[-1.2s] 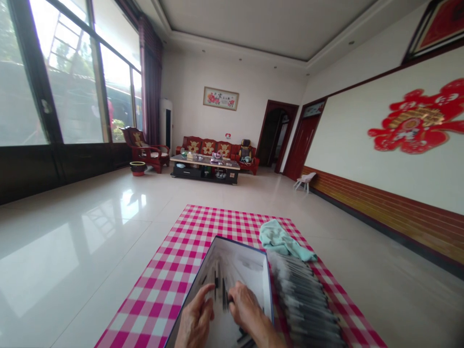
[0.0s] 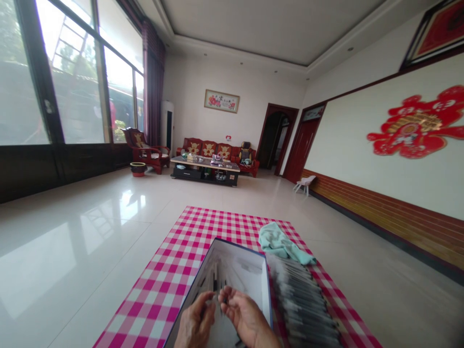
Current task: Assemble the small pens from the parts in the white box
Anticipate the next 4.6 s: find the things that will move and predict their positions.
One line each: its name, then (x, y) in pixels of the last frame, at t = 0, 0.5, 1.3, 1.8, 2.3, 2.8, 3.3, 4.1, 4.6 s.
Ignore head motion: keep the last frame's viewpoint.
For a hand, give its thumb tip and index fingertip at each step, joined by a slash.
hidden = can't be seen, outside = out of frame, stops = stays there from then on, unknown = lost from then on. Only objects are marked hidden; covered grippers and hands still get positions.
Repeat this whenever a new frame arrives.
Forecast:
clear pen barrel: (212, 302) (212, 301) (215, 298) (215, 300) (215, 301) (216, 305) (218, 310) stops
small pen tip: (220, 295) (221, 290) (221, 292) (219, 295) (218, 298) hidden hidden hidden (222, 308)
left hand: (214, 302)/(216, 297) (217, 302)/(219, 299) (215, 302)/(219, 297) (217, 305)/(221, 299) (215, 305)/(221, 301) (214, 309)/(217, 306) (214, 310)/(219, 313) (214, 311)/(219, 319) (214, 312)/(219, 319)
right hand: (228, 300)/(226, 292) (228, 294)/(227, 287) (224, 293)/(221, 290) (223, 295)/(219, 292) (222, 300)/(217, 296) (222, 296)/(224, 310) (223, 296)/(225, 311) unknown

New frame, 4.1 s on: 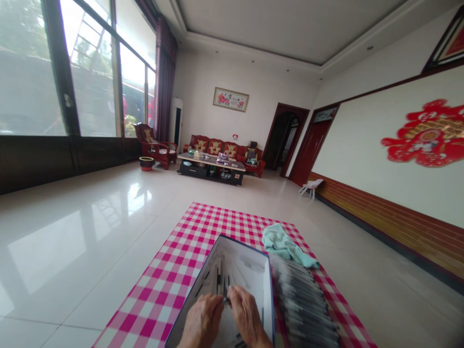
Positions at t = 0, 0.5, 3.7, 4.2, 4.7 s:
clear pen barrel: (223, 301) (223, 300) hidden (201, 278) (207, 280)

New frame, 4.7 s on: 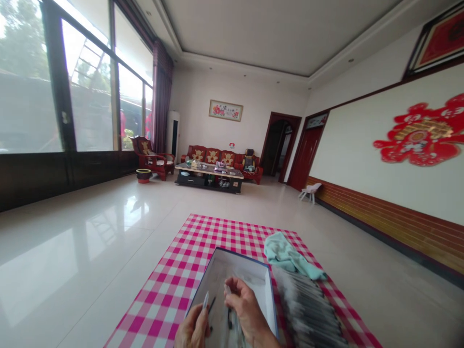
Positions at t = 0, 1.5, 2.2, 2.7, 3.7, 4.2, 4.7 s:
clear pen barrel: (205, 304) (222, 327) (223, 322) (221, 322) (220, 318) stops
clear pen cap: (227, 290) (229, 320) (228, 309) (224, 314) (223, 311) (222, 313) (225, 307)
left hand: (209, 306)/(211, 310) (223, 334)/(228, 328) (227, 324)/outside (223, 326)/outside (220, 322)/(218, 345) stops
right hand: (226, 295)/(223, 283) (235, 326)/(222, 317) (234, 306)/(228, 301) (226, 305)/(228, 315) (228, 304)/(223, 314) (227, 302)/(222, 316) (231, 301)/(220, 304)

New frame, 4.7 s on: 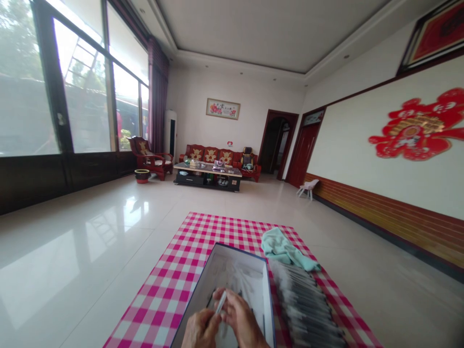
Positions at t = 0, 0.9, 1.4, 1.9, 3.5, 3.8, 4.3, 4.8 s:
clear pen barrel: (220, 306) (223, 302) (288, 276) hidden hidden hidden hidden hidden
clear pen cap: (223, 297) (227, 292) (280, 262) hidden hidden hidden hidden hidden
clear pen barrel: hidden hidden hidden hidden (220, 266) (208, 249) (212, 255) (209, 254)
left hand: (218, 310)/(218, 332) (222, 308)/(225, 313) unknown
right hand: (229, 291)/(219, 294) (220, 307)/(214, 310) (285, 269)/(280, 269) (310, 310)/(299, 304) (227, 285)/(222, 285) (238, 280)/(230, 276) (207, 307)/(202, 306) (218, 292)/(214, 291)

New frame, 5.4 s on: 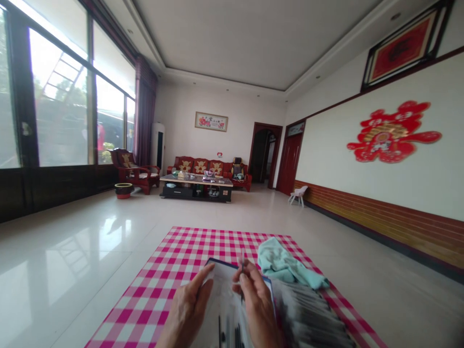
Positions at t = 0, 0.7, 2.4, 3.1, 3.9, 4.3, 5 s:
clear pen barrel: (208, 275) (215, 293) (207, 297) (212, 297) (210, 300) (210, 301) (195, 308)
thin black pen refill: (241, 270) (229, 282) hidden hidden hidden hidden hidden
left hand: (212, 280)/(214, 270) (220, 296)/(226, 287) (207, 301)/(215, 296) (212, 301)/(223, 297) (212, 297)/(215, 309) (213, 299)/(217, 313) (215, 300)/(216, 315)
right hand: (242, 273)/(238, 265) (242, 272)/(238, 269) outside (222, 294)/(215, 291) (222, 295)/(214, 289) (223, 296)/(220, 298) (224, 290)/(223, 306)

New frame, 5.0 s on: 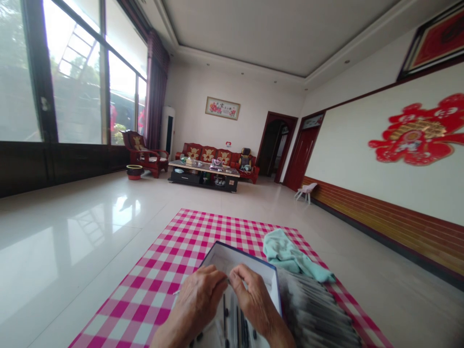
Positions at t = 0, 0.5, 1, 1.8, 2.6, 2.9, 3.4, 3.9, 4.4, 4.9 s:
clear pen barrel: (204, 284) (205, 281) (205, 282) (204, 283) (210, 262) (210, 255) (212, 260) (226, 274) (228, 275) (227, 278)
left hand: (224, 280)/(224, 293) (222, 278)/(223, 292) (223, 279)/(223, 293) (225, 281)/(226, 293) (214, 263)/(215, 255) (208, 261)/(212, 254) (209, 264)/(214, 260) (223, 279)/(234, 267) (223, 280)/(235, 269) (223, 284)/(237, 274)
right hand: (233, 271)/(232, 286) (233, 271)/(231, 285) (233, 273)/(232, 288) (229, 272)/(230, 296) (215, 309)/(206, 320) (234, 330)/(222, 338) (234, 337)/(223, 331) (243, 265)/(242, 264) (242, 266)/(240, 265) (240, 270)/(237, 266)

